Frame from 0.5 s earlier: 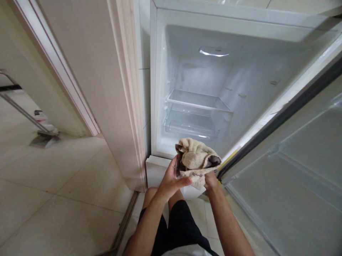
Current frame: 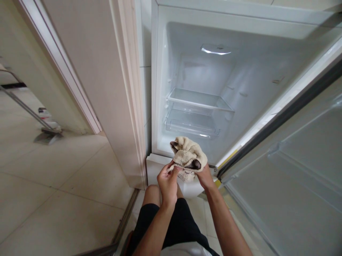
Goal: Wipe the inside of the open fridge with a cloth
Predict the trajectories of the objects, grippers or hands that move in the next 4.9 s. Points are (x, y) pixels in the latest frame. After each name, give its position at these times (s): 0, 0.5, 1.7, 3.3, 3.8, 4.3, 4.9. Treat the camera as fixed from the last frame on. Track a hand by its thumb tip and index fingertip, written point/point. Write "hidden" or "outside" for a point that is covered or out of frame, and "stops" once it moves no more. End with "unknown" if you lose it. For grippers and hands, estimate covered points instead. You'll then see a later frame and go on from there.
beige and grey patterned cloth: (188, 156) (175, 149) (222, 105) (180, 106) (192, 109) (192, 114) (190, 122)
left hand: (179, 164)/(175, 161) (171, 160)/(170, 157) (177, 144)/(181, 144) (179, 123)/(177, 122) (178, 123)/(178, 120) (179, 122)/(176, 116) (178, 123)/(176, 116)
right hand: (187, 166)/(191, 150) (182, 169)/(183, 162) (222, 110)/(229, 103) (174, 107)/(174, 109) (189, 109)/(189, 110) unknown

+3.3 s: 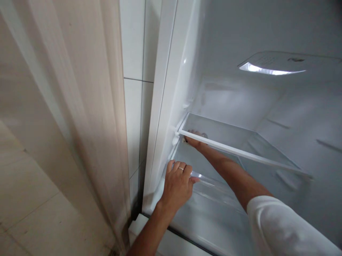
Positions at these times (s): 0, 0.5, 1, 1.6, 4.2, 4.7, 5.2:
beige and grey patterned cloth: (194, 137) (214, 145) (214, 155) (213, 172) (226, 155) (216, 148) (205, 140)
left hand: (196, 175)/(192, 172) (194, 175)/(194, 169) (195, 173)/(191, 160) (194, 173)/(191, 159) (194, 174)/(194, 167) stops
right hand: (186, 137)/(186, 139) (207, 144)/(208, 147) unknown

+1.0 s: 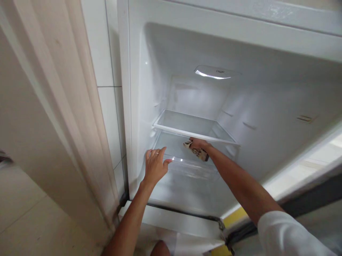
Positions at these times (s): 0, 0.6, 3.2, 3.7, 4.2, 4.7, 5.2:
beige and grey patterned cloth: (186, 143) (185, 156) (198, 142) (189, 137) (180, 132) (171, 127) (189, 127)
left hand: (170, 158)/(167, 149) (169, 158)/(166, 148) (169, 159)/(170, 154) (169, 159)/(170, 155) stops

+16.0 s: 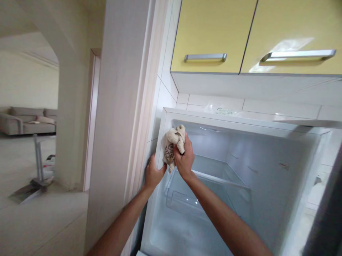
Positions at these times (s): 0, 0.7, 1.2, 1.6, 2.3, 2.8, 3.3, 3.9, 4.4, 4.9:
beige and grey patterned cloth: (174, 144) (180, 133) (183, 135) (186, 135) (213, 141) (220, 150) (219, 157) (195, 149) (186, 152) (175, 155)
left hand: (165, 162)/(159, 152) (165, 163)/(158, 157) (165, 163)/(157, 160) (165, 162)/(157, 161) (166, 162)/(156, 161) (165, 163)/(156, 160) (165, 163)/(156, 160) (165, 163)/(157, 160) (164, 164)/(156, 160) (164, 163)/(155, 157)
right hand: (176, 144)/(184, 132) (180, 136)/(185, 128) (183, 136)/(184, 128) (189, 134)/(184, 128) (217, 139)/(217, 132) (224, 146)/(228, 142) (218, 153)/(225, 149) (189, 148)/(188, 143) (182, 150)/(179, 147) (179, 158)/(173, 151)

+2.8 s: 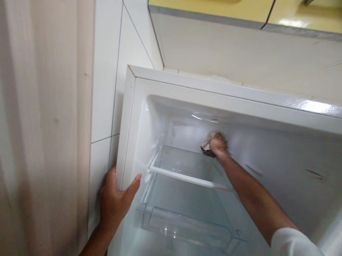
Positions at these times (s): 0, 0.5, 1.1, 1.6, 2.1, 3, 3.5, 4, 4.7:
beige and grey patterned cloth: (211, 144) (209, 152) (182, 143) (171, 148) (154, 161) (200, 153) (217, 157) (227, 164) (186, 169)
right hand: (216, 139)/(220, 135) (209, 147)/(216, 142) (176, 142)/(174, 136) (167, 146)/(162, 142) (161, 166)/(151, 154) (190, 147)/(188, 146) (208, 151)/(206, 149) (211, 164)/(215, 158) (177, 173)/(169, 163)

